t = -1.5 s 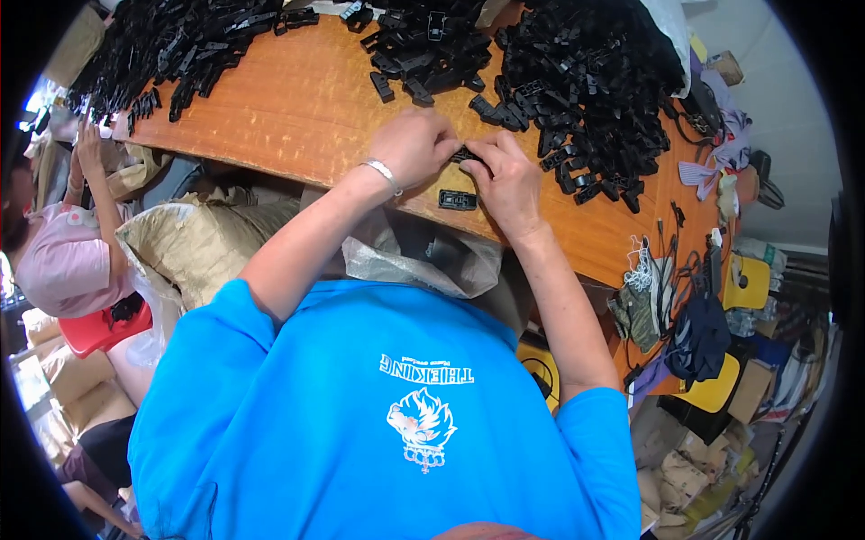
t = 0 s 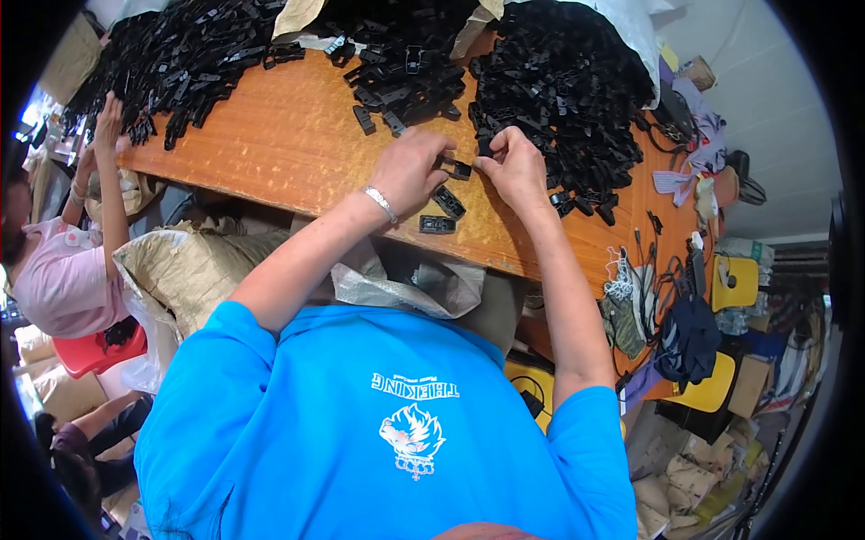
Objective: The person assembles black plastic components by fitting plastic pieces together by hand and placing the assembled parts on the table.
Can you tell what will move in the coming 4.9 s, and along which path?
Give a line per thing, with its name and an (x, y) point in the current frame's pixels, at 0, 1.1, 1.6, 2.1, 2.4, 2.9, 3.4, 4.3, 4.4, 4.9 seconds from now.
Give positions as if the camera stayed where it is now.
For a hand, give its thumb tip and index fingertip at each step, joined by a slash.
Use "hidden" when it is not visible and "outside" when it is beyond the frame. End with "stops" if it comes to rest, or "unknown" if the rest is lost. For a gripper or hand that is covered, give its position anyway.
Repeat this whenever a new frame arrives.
black plastic buckle: (456, 169) (460, 170) (451, 194) stops
black plastic buckle: hidden hidden hidden (408, 136) (441, 157) (432, 159) (440, 160) (439, 181) stops
black plastic insert: hidden hidden hidden (480, 144) (471, 156) (452, 155) hidden hidden hidden hidden
black plastic insert: hidden hidden hidden hidden hidden hidden hidden (474, 115) (471, 117) (457, 145)
left hand: (443, 173)/(447, 152) (443, 170)/(437, 158) (425, 170)/(423, 164) (404, 145)/(403, 129) (437, 169)/(432, 156) (424, 168)/(420, 150) (428, 162)/(419, 156) (441, 137)/(439, 126) (441, 150)/(442, 141) (432, 160)/(432, 140)
right hand: (476, 163)/(495, 149) (456, 180)/(457, 160) (461, 189)/(463, 176) (485, 150)/(487, 136) (476, 155)/(479, 148) (453, 165)/(454, 147) (443, 170)/(436, 151) (469, 130)/(482, 119) (472, 130)/(484, 121) (462, 155)/(462, 136)

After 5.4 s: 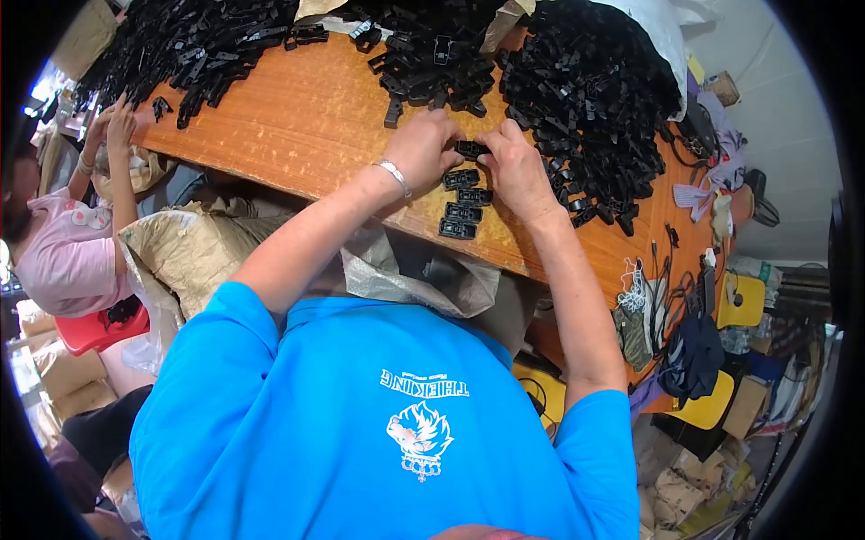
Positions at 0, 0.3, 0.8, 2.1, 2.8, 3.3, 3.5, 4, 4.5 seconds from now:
black plastic buckle: (457, 229) (457, 229) (447, 270) hidden hidden hidden hidden hidden hidden
black plastic buckle: (464, 212) (464, 212) (458, 247) hidden hidden hidden hidden hidden hidden
black plastic buckle: (474, 196) (474, 196) (463, 229) hidden hidden hidden hidden hidden hidden
black plastic buckle: (461, 178) (461, 178) (471, 211) hidden hidden hidden hidden hidden hidden
black plastic buckle: (470, 148) (471, 158) (459, 191) hidden hidden hidden hidden hidden hidden
black plastic insert: hidden hidden hidden (545, 189) (521, 180) (507, 188) (501, 191) (500, 196) hidden
left hand: (459, 157)/(457, 141) (469, 146)/(457, 145) (462, 171)/(455, 166) (464, 175)/(475, 144) (458, 199)/(463, 188) (460, 201)/(474, 188) (454, 199)/(468, 179) (442, 198)/(449, 174) (446, 198)/(450, 180)
right hand: (487, 156)/(480, 140) (473, 153)/(482, 154) (471, 179)/(478, 175) (535, 189)/(549, 173) (510, 188)/(528, 170) (510, 197)/(515, 179) (503, 197)/(510, 187) (499, 203)/(505, 189) (469, 200)/(472, 183)

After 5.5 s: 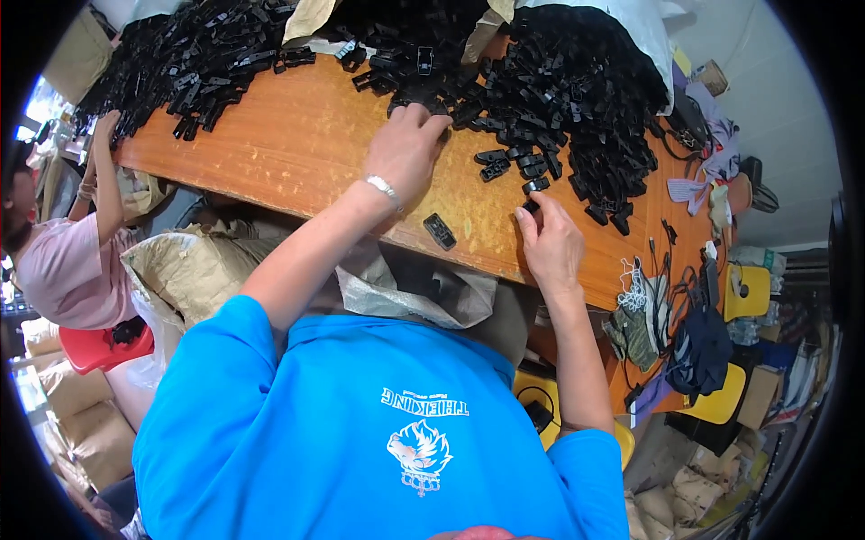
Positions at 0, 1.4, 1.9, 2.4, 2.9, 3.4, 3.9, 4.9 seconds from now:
black plastic buckle: hidden (462, 177) (461, 186) (467, 194) (451, 217) stops
black plastic insert: (531, 205) (494, 205) hidden hidden hidden hidden hidden hidden
black plastic buckle: hidden hidden hidden hidden (476, 121) (472, 175) (462, 168) (461, 189)
left hand: (441, 146)/(446, 125) (449, 184)/(451, 166) (448, 197)/(448, 176) (458, 184)/(448, 179) (472, 130)/(469, 109) (457, 182)/(465, 160) (458, 183)/(453, 162) (453, 179)/(448, 169)
right hand: (519, 213)/(532, 199) (493, 218)/(497, 201) (466, 196)/(471, 178) (462, 206)/(468, 186) (493, 176)/(498, 158) (486, 180)/(495, 163) (465, 178)/(467, 163) (466, 199)/(464, 176)

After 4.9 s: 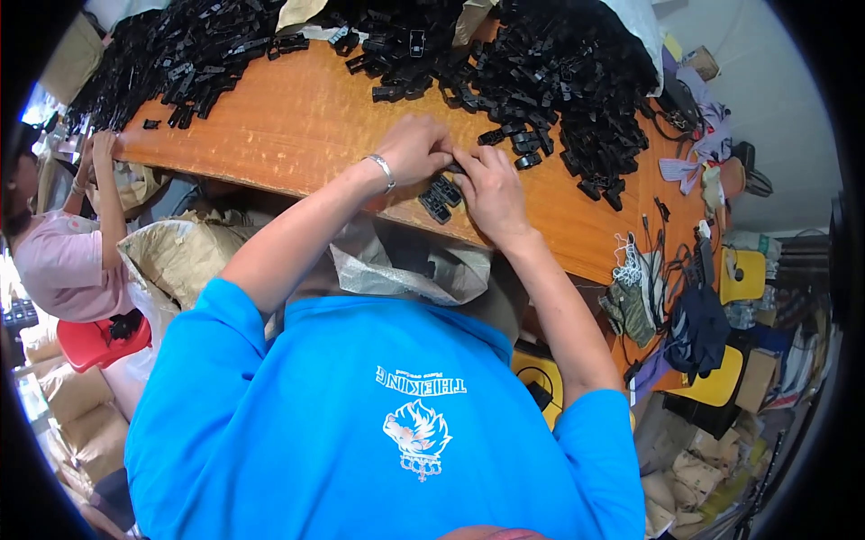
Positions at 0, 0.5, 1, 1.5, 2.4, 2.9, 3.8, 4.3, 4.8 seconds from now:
black plastic buckle: hidden hidden (462, 138) (465, 139) (463, 150) (467, 157) (463, 173) stops
black plastic insert: hidden (488, 142) (498, 166) (496, 168) hidden hidden hidden hidden hidden
black plastic buckle: hidden hidden hidden hidden hidden hidden (477, 109) (457, 114) (465, 137)
left hand: (446, 158)/(440, 148) (445, 109)/(444, 95) (452, 149)/(458, 137) (455, 145)/(467, 132) (461, 163)/(454, 143) (460, 152)/(451, 145) (470, 114)/(474, 104) (459, 116)/(456, 109) (456, 134)/(471, 123)
right hand: (459, 177)/(457, 153) (476, 140)/(490, 135) (498, 175)/(500, 156) (496, 180)/(503, 165) (471, 162)/(473, 144) (466, 166)/(475, 151) (514, 179)/(524, 162) (502, 178)/(507, 164) (508, 183)/(516, 170)

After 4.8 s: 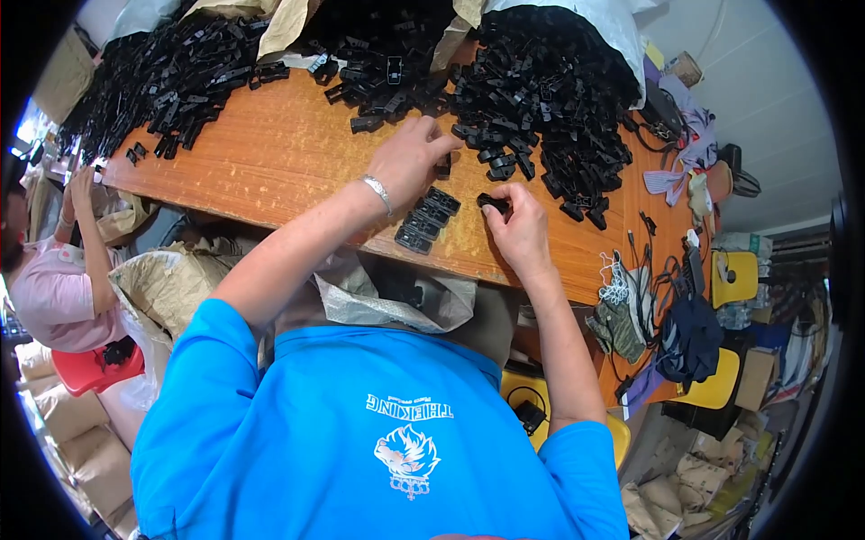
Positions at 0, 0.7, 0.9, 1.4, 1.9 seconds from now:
black plastic buckle: (412, 240) (412, 240) (412, 240) (412, 240) (393, 288)
black plastic buckle: (422, 227) (422, 227) (422, 227) (422, 227) (396, 269)
black plastic buckle: (431, 213) (431, 213) (431, 213) (431, 213) (412, 254)
black plastic buckle: (442, 201) (442, 201) (442, 201) (442, 201) (425, 241)
black plastic buckle: (443, 165) (450, 171) (449, 171) (455, 178) (434, 223)
left hand: (434, 163)/(449, 150) (433, 179)/(436, 160) (435, 178)/(437, 160) (442, 165)/(434, 164) (418, 211)/(414, 207)
right hand: (488, 209)/(496, 195) (455, 182)/(464, 169) (452, 179)/(458, 167) (448, 184)/(452, 166) (436, 230)/(436, 211)

